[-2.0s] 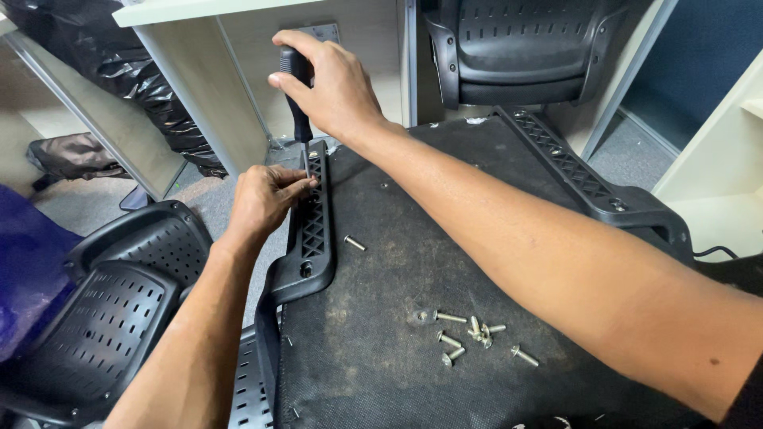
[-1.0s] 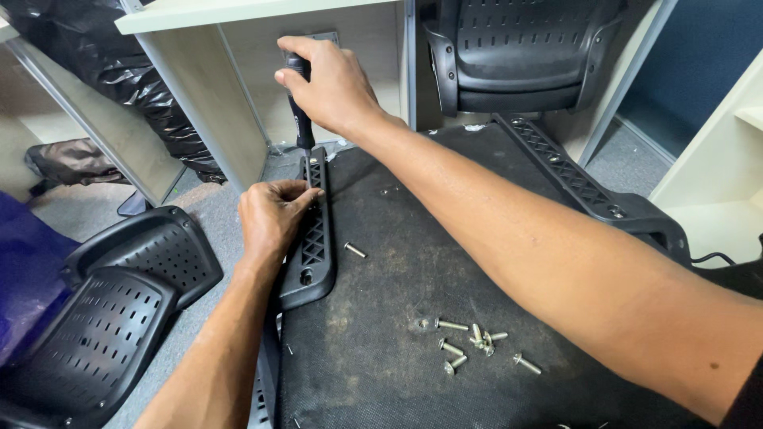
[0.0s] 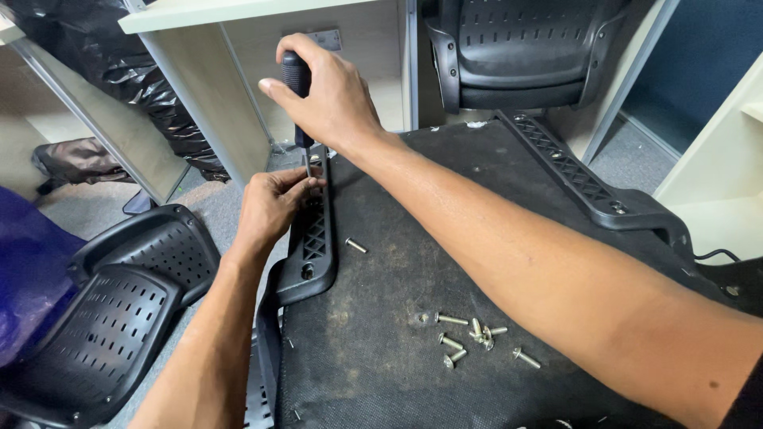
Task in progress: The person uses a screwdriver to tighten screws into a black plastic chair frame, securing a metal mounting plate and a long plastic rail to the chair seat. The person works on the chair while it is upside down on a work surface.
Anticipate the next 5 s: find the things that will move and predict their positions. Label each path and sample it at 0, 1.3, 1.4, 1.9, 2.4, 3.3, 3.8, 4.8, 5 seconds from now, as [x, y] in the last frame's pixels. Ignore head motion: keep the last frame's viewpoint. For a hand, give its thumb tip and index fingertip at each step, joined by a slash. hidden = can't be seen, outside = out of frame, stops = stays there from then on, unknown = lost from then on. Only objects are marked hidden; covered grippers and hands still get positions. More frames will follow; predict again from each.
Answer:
black-handled screwdriver: [302, 125] [315, 122] [315, 121] [315, 120] [322, 120] [320, 123] [325, 123] [333, 122] [333, 123]
right hand: [276, 82]/[283, 60] [302, 70]/[313, 53] [304, 69]/[311, 54] [309, 69]/[311, 47] [308, 77]/[328, 55] [313, 76]/[317, 55] [322, 77]/[325, 53] [333, 77]/[347, 57] [333, 81]/[345, 61]

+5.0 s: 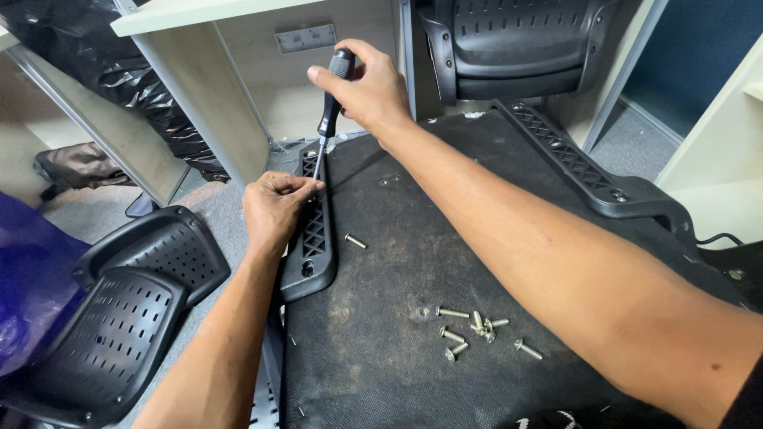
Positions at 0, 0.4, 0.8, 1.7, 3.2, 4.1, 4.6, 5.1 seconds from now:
black-handled screwdriver: [329, 118] [326, 116] [333, 119] [384, 142] [342, 130] [315, 125] [304, 128] [298, 131]
silver screw: [315, 184] [311, 183] [312, 186] [306, 198] [308, 202] [311, 194] [307, 192] [309, 186]
left hand: [315, 185]/[310, 179] [309, 184]/[312, 182] [313, 187]/[309, 179] [298, 200]/[301, 196] [302, 205]/[303, 199] [301, 196]/[306, 185] [298, 191]/[304, 173] [309, 188]/[305, 176]
right hand: [327, 76]/[338, 55] [333, 72]/[336, 39] [336, 81]/[334, 48] [400, 113]/[418, 99] [351, 95]/[362, 66] [314, 104]/[309, 56] [299, 105]/[282, 60] [272, 100]/[268, 48]

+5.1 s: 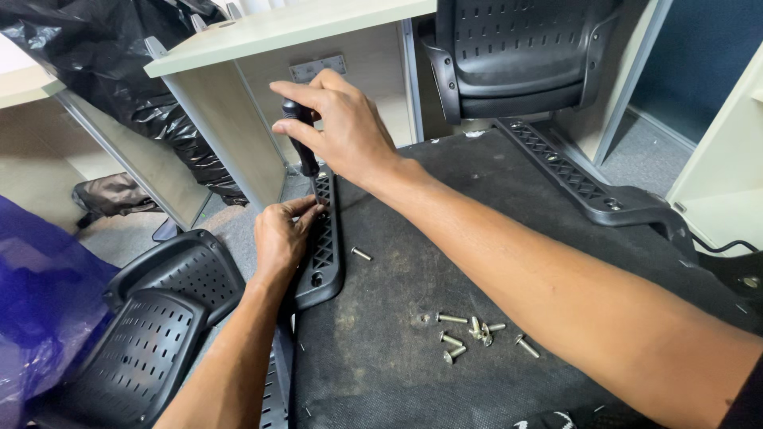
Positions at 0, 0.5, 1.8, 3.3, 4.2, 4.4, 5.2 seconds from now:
right hand: [283, 131]/[279, 86] [281, 128]/[273, 100] [279, 119]/[271, 92] [289, 108]/[286, 91] [285, 114]/[279, 83] [294, 111]/[288, 83] [282, 112]/[269, 85]

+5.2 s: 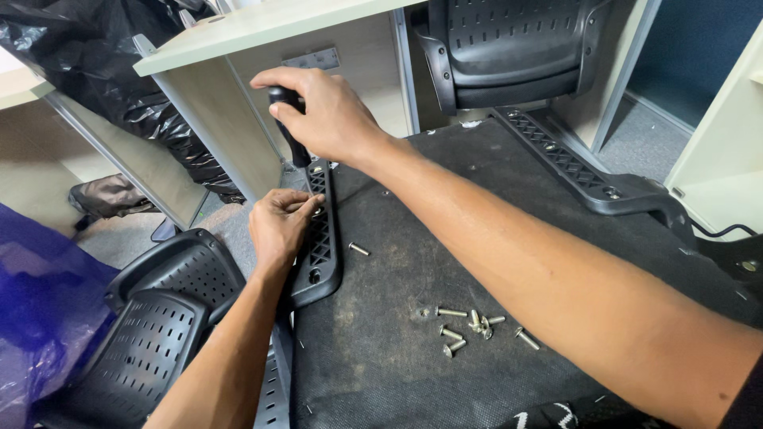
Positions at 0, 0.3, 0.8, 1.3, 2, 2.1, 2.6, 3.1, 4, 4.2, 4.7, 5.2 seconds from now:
black-handled screwdriver: [298, 147] [302, 145] [303, 143] [310, 145] [309, 152] [309, 154] [337, 149] [387, 146] [390, 159] [393, 165] [397, 170] [398, 171]
right hand: [273, 105]/[258, 78] [272, 105]/[269, 79] [287, 99]/[270, 71] [286, 106]/[292, 56] [282, 115]/[296, 91] [281, 125]/[305, 104] [323, 111]/[351, 132] [396, 105]/[408, 134] [410, 118]/[418, 145] [417, 127]/[420, 149] [422, 132]/[423, 154] [420, 134]/[423, 157]

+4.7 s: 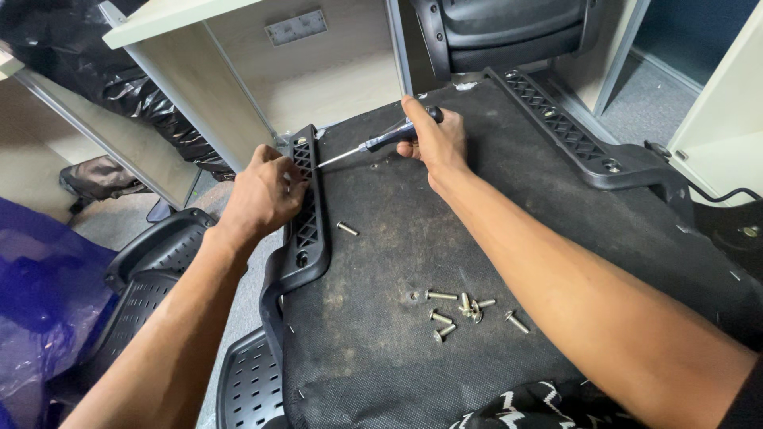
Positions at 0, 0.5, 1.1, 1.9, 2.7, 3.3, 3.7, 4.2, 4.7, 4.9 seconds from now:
black-handled screwdriver: [381, 141] [382, 142] [384, 141] [389, 124] stops
left hand: [298, 185]/[295, 180] [304, 183]/[290, 184] [296, 183]/[300, 178] [297, 185]/[295, 178] [301, 176]/[290, 185] [306, 185]/[287, 181] [299, 175]/[285, 188] stops
right hand: [406, 98]/[408, 122] [404, 100]/[408, 125] [408, 99]/[413, 123] [429, 86]/[419, 110] stops

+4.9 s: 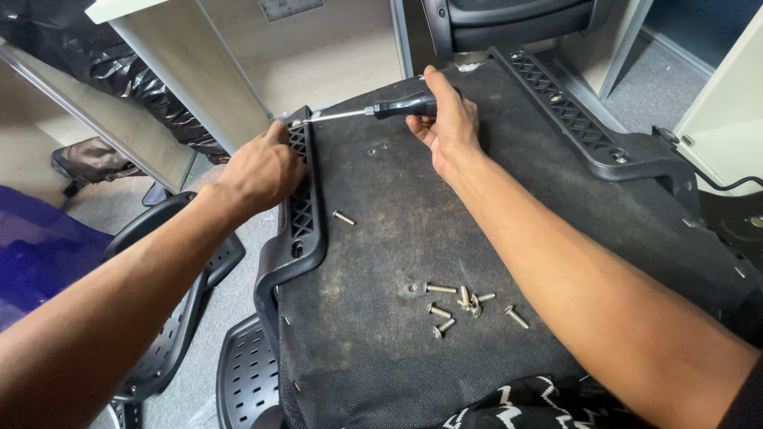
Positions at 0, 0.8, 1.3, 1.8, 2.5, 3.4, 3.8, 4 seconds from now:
left hand: [303, 165]/[281, 176] [297, 165]/[293, 164] [306, 166]/[283, 178] [292, 170]/[290, 166] [303, 160]/[284, 180] [303, 173]/[294, 175] [303, 164]/[288, 182] [297, 169]/[289, 169]

